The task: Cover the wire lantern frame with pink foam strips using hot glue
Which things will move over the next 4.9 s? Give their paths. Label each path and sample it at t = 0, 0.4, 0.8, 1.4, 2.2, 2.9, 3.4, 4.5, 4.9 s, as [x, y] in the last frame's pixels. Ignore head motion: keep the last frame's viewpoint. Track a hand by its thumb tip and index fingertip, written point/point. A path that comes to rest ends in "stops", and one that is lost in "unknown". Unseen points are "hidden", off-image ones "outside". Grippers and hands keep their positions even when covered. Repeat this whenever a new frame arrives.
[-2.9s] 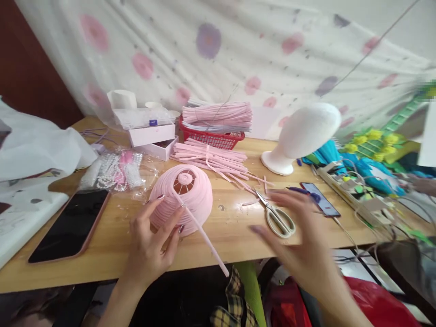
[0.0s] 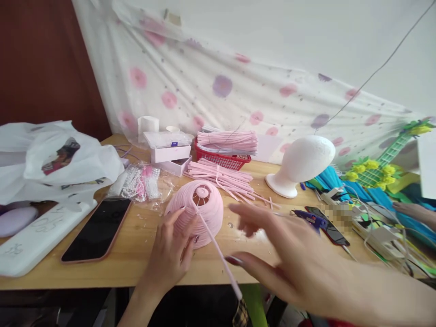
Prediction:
pink foam-wrapped wire lantern: [195, 212] [189, 212] [188, 212] [193, 207] [195, 204] [195, 203] [195, 204] stops
long pink foam strip: [218, 250] [224, 242] [206, 197] [209, 196] [209, 195] [208, 194] [209, 196] [217, 192] [216, 193]
left hand: [188, 235]/[197, 215] [189, 234]/[189, 213] [187, 234]/[189, 213] [188, 219]/[189, 202] [187, 220]/[192, 208] [184, 223]/[194, 211] [184, 223]/[194, 211] [175, 223]/[173, 230] [175, 228]/[173, 232]
right hand: [234, 255]/[230, 213] [207, 222]/[202, 206] [212, 192]/[203, 204] [210, 193]/[209, 198] unknown

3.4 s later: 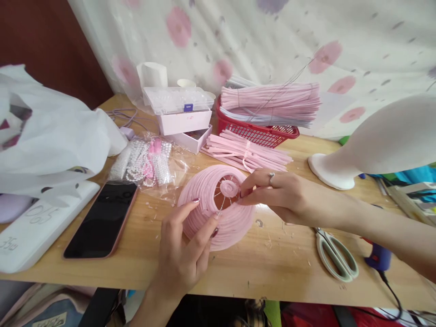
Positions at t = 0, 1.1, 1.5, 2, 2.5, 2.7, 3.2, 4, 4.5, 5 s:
long pink foam strip: [240, 197] [251, 192] [251, 194] [250, 195] [251, 194] [252, 193] [252, 194] [249, 194] stops
left hand: [201, 227]/[216, 217] [189, 231]/[185, 246] [190, 235]/[185, 247] [191, 238]/[179, 261] [183, 236]/[183, 228] [197, 234]/[193, 246] [197, 228]/[204, 221] [190, 228]/[204, 218] [188, 230]/[200, 214] [201, 231]/[206, 209]
right hand: [269, 192]/[237, 207] [269, 190]/[238, 205] [270, 193]/[238, 206] [265, 202]/[240, 205] [273, 190]/[238, 205] [270, 190]/[240, 203] [268, 191]/[239, 206] [265, 189]/[239, 205] [264, 191]/[237, 205] [258, 193]/[238, 205]

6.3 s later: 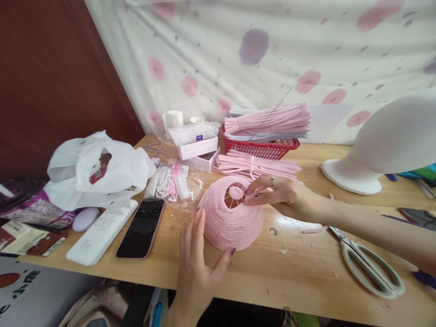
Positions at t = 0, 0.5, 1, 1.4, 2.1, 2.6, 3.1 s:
pink foam-wrapped wire lantern: [230, 213] [242, 230] [246, 239] [246, 236] [247, 236] [244, 230] [250, 228]
long pink foam strip: [253, 196] [268, 222] [264, 231] [265, 229] [269, 226] [265, 221] [253, 209]
left hand: [222, 241]/[205, 212] [208, 242]/[207, 211] [237, 256]/[226, 226] [234, 256]/[232, 231] [236, 254]/[232, 231] [226, 242]/[209, 204] [246, 215]/[250, 210]
right hand: [263, 194]/[243, 206] [285, 220]/[254, 228] [279, 234]/[263, 235] [278, 232]/[263, 232] [285, 227]/[266, 229] [293, 218]/[263, 224] [269, 204]/[255, 211]

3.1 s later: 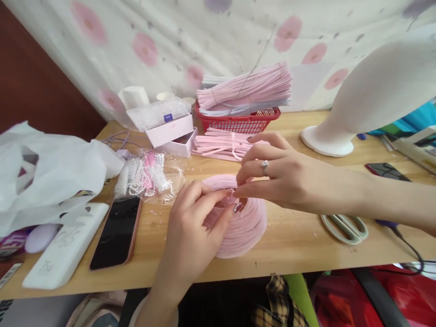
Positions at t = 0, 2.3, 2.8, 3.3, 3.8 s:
pink foam-wrapped wire lantern: [232, 215] [216, 221] [220, 216] stops
long pink foam strip: [233, 193] [182, 177] [179, 182] stops
blue hot glue gun: [386, 222] hidden [269, 201] [272, 203] [288, 204]
left hand: [226, 200]/[231, 195] [208, 200]/[206, 202] [203, 197]/[202, 200] stops

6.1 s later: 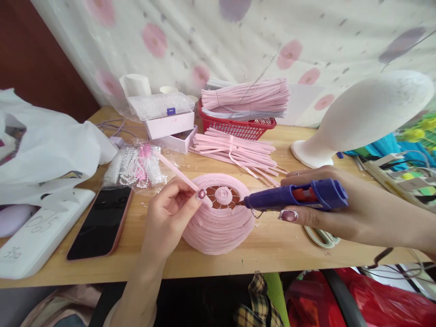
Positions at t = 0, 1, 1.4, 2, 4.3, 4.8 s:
pink foam-wrapped wire lantern: [217, 213] [218, 213] [218, 213] [217, 213] [216, 215] [222, 221]
long pink foam strip: [180, 174] [180, 174] [180, 174] [179, 174] [174, 175] [194, 165]
blue hot glue gun: [300, 197] [301, 188] [302, 189] [301, 190] hidden [354, 203]
left hand: [202, 192]/[199, 197] [203, 191]/[199, 197] [202, 191]/[199, 196] [202, 192]/[199, 197] [202, 196]/[197, 196] [209, 197]/[208, 197]
right hand: [277, 217]/[276, 213] [278, 207]/[256, 197] [277, 207]/[255, 196] [282, 201]/[272, 207] unknown

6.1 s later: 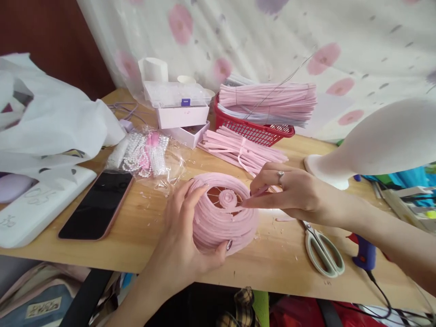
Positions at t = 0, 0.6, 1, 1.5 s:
pink foam-wrapped wire lantern: [223, 213] [224, 199] [223, 200] [224, 204]
long pink foam strip: [244, 205] [242, 192] [241, 197] [242, 203]
left hand: [218, 235]/[207, 187] [210, 225]/[217, 189] [202, 222]/[217, 187] [199, 224]/[221, 201]
right hand: [274, 192]/[244, 207] [263, 179]/[244, 193] [259, 185]/[244, 198] [271, 191]/[243, 205]

